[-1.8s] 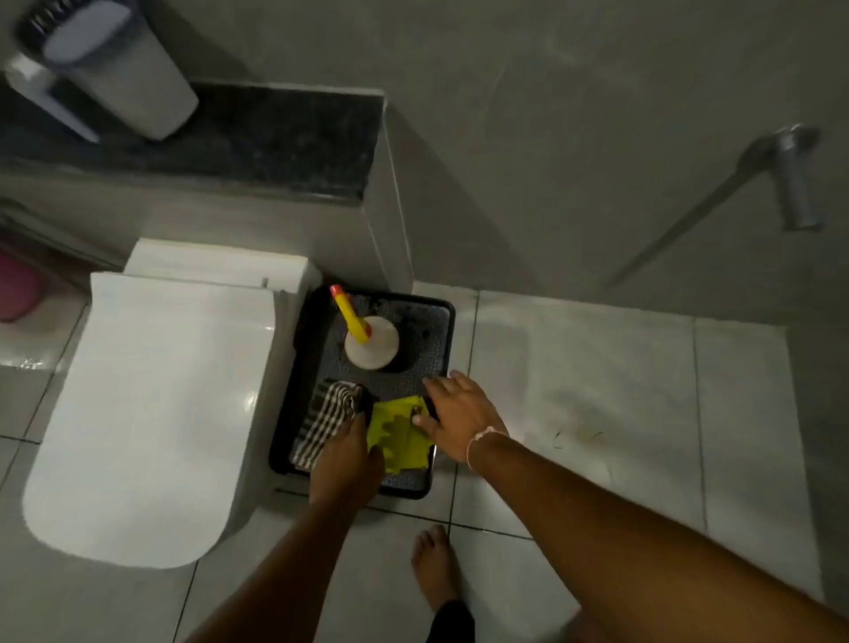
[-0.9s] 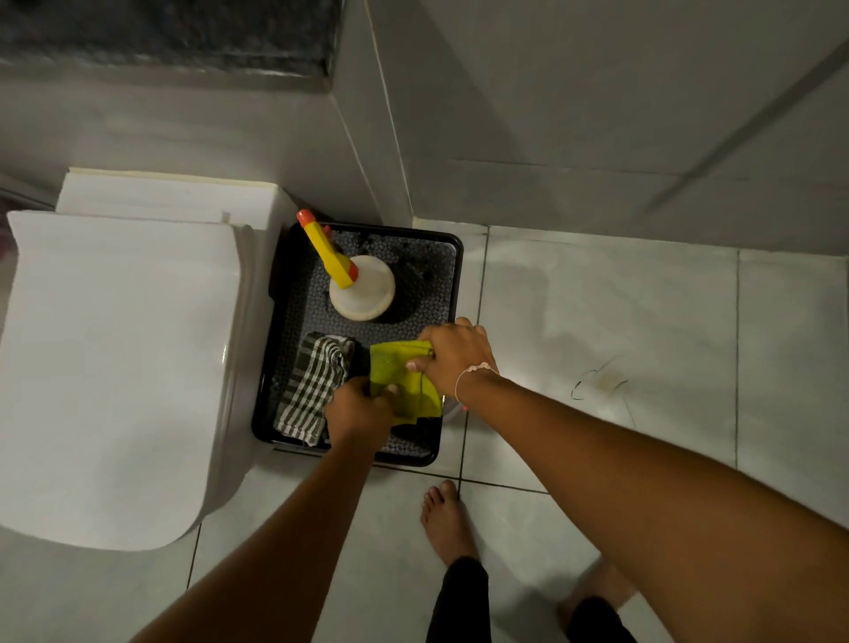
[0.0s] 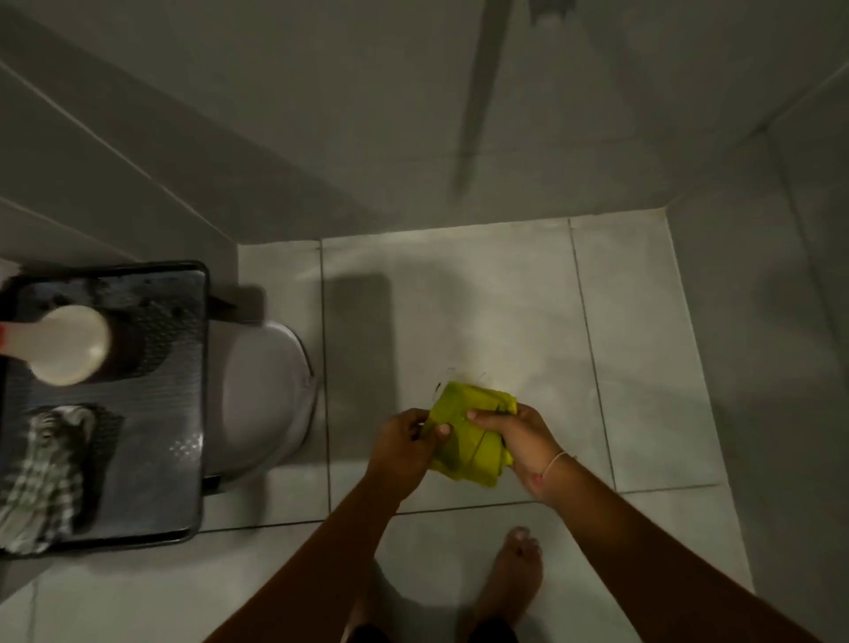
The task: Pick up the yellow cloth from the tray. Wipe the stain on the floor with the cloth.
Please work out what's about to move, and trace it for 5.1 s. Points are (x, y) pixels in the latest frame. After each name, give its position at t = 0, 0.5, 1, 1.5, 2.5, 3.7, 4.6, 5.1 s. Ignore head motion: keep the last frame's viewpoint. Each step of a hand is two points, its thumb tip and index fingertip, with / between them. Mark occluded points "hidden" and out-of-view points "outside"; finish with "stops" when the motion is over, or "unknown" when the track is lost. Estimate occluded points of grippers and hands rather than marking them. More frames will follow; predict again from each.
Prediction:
yellow cloth: (471, 432) (464, 401) (449, 381) (473, 386) (459, 368) (540, 370) (559, 367) (530, 382)
left hand: (444, 426)/(439, 419) (399, 401)/(384, 371) stops
right hand: (468, 419)/(466, 406) (469, 407)/(464, 387) (445, 400)/(428, 381) (470, 410)/(453, 389) (469, 385)/(442, 379) (536, 397)/(517, 364) (556, 385)/(551, 354) (527, 405)/(517, 368)

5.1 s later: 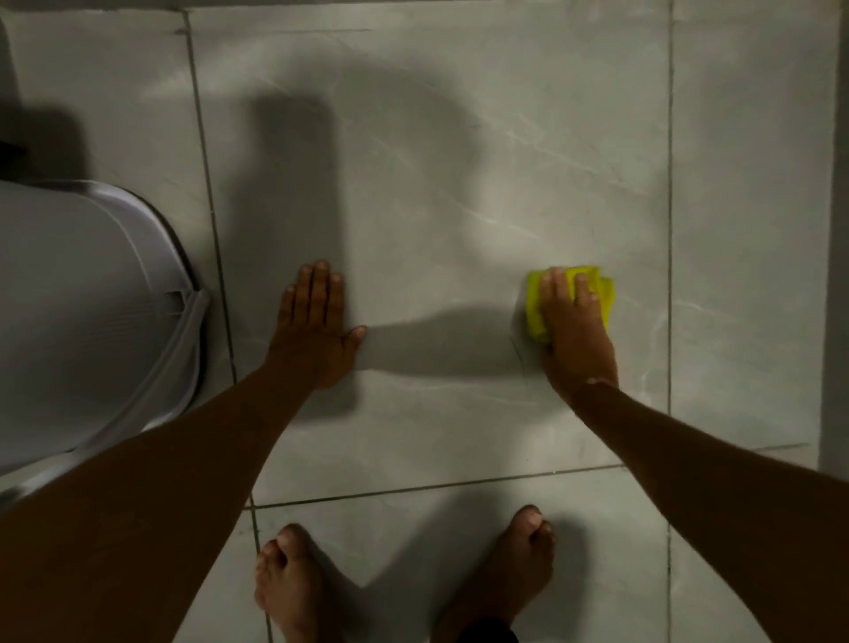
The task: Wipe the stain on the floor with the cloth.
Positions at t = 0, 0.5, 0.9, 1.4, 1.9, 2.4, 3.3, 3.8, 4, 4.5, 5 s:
yellow cloth: (569, 301) (599, 334) (566, 372) (581, 390) (530, 338) (545, 347) (505, 297) (524, 275) (448, 288) (448, 293) (451, 295)
right hand: (561, 338)/(552, 279) (616, 374)/(586, 313) (563, 421)/(538, 355) (584, 439)/(566, 370) (532, 370)/(509, 321) (555, 387)/(523, 332) (504, 333)/(479, 285) (515, 317)/(502, 257) (445, 331)/(416, 280) (453, 331)/(416, 292) (458, 333)/(422, 295)

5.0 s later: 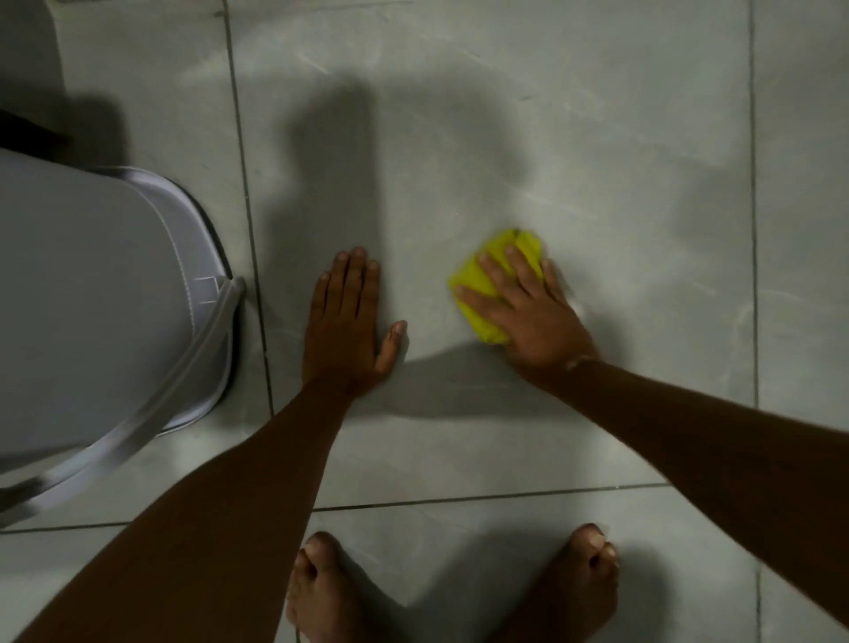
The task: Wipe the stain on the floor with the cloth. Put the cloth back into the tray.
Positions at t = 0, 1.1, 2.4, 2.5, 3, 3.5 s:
yellow cloth: (497, 284) (547, 327) (534, 394) (532, 391) (452, 505) hidden
left hand: (397, 321)/(369, 264) (396, 321)/(369, 264) (375, 345)/(380, 275) (379, 370)/(389, 301) (326, 532)/(390, 483) unknown
right hand: (505, 326)/(465, 283) (563, 363)/(516, 328) (554, 436)/(499, 389) (537, 427)/(494, 380) (456, 504)/(436, 408) unknown

